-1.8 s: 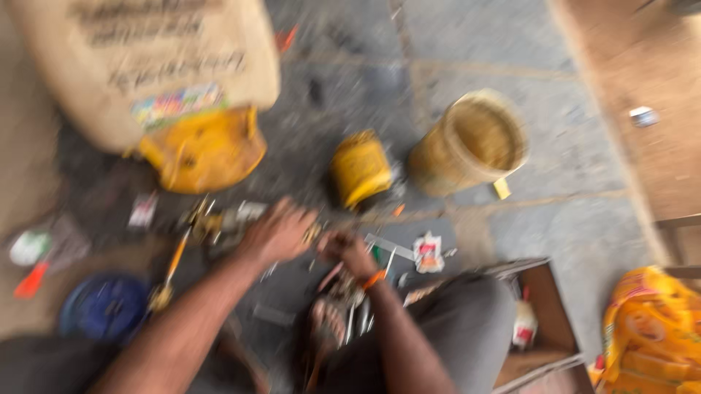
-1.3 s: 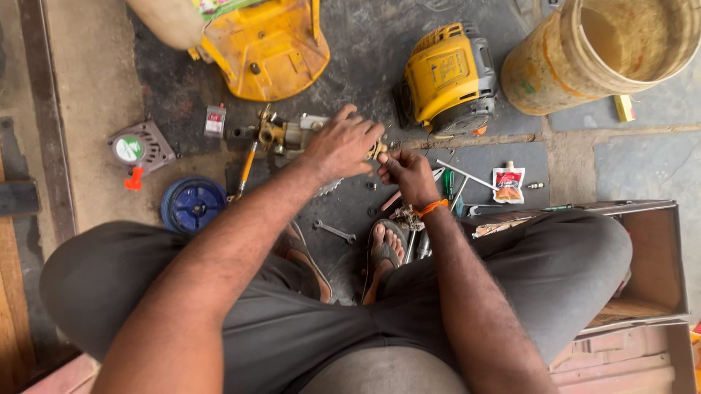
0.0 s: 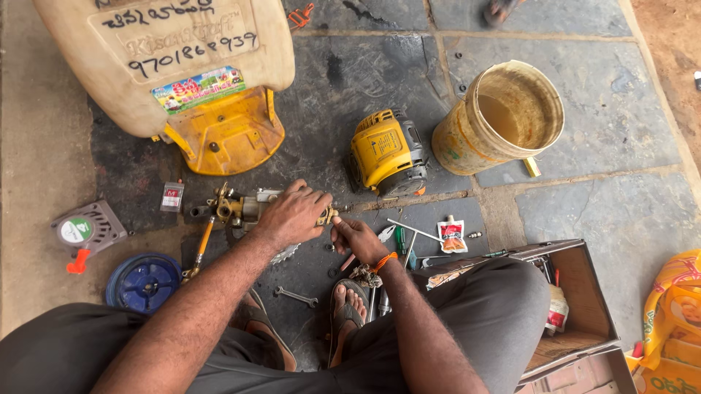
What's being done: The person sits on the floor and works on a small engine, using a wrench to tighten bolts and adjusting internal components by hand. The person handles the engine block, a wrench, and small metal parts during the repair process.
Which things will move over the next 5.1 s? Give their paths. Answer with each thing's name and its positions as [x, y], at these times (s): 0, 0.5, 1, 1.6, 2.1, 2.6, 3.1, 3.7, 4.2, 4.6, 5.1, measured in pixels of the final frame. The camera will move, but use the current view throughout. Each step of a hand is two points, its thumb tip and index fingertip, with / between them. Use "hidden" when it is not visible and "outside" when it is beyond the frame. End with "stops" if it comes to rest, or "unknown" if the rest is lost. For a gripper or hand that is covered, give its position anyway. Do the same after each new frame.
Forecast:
left hand: [319, 227]/[323, 197] [321, 227]/[325, 199] [322, 226]/[326, 197] [324, 228]/[327, 200] [325, 230]/[327, 198] [326, 231]/[331, 198] [335, 231]/[333, 201] [335, 228]/[333, 201] stops
right hand: [336, 218]/[334, 240] [335, 218]/[333, 233] [337, 217]/[335, 224] [341, 218]/[338, 229] [346, 203]/[344, 201] [350, 207]/[345, 200] [345, 213]/[339, 209] [345, 207]/[337, 202] [339, 201]/[338, 207] stops

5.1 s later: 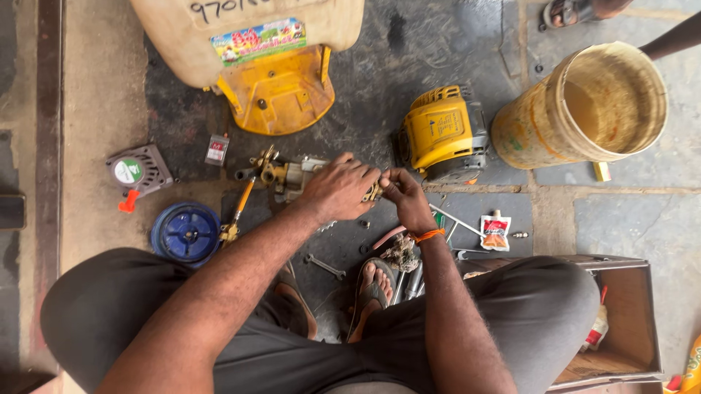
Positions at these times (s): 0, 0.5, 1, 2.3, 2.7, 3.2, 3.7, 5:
left hand: [369, 204]/[369, 175] [370, 204]/[368, 175] [369, 204]/[369, 175] [378, 205]/[379, 170] [378, 205]/[375, 175] [378, 204]/[374, 172] [375, 203]/[370, 173] [359, 216]/[368, 161]
right hand: [384, 179]/[380, 181] [382, 179]/[379, 181] [389, 183]/[380, 180] [392, 172]/[376, 177] [385, 179]/[383, 181] [384, 178]/[384, 182] [383, 177]/[382, 179] [378, 199]/[373, 208]

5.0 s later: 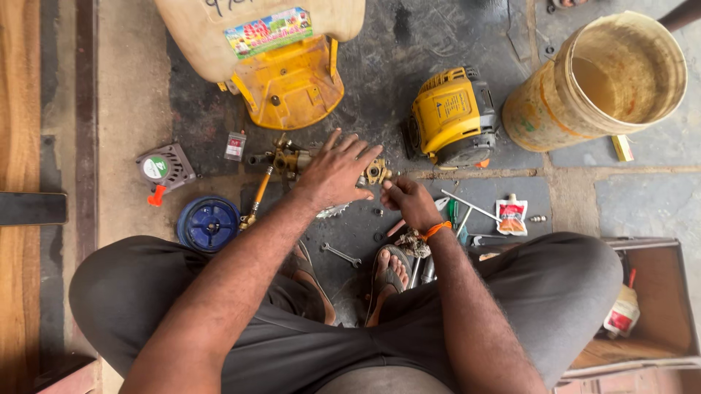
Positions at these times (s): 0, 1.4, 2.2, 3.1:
left hand: [370, 199]/[377, 144] [378, 177]/[379, 176] [377, 182]/[383, 184] [377, 181]/[378, 181]

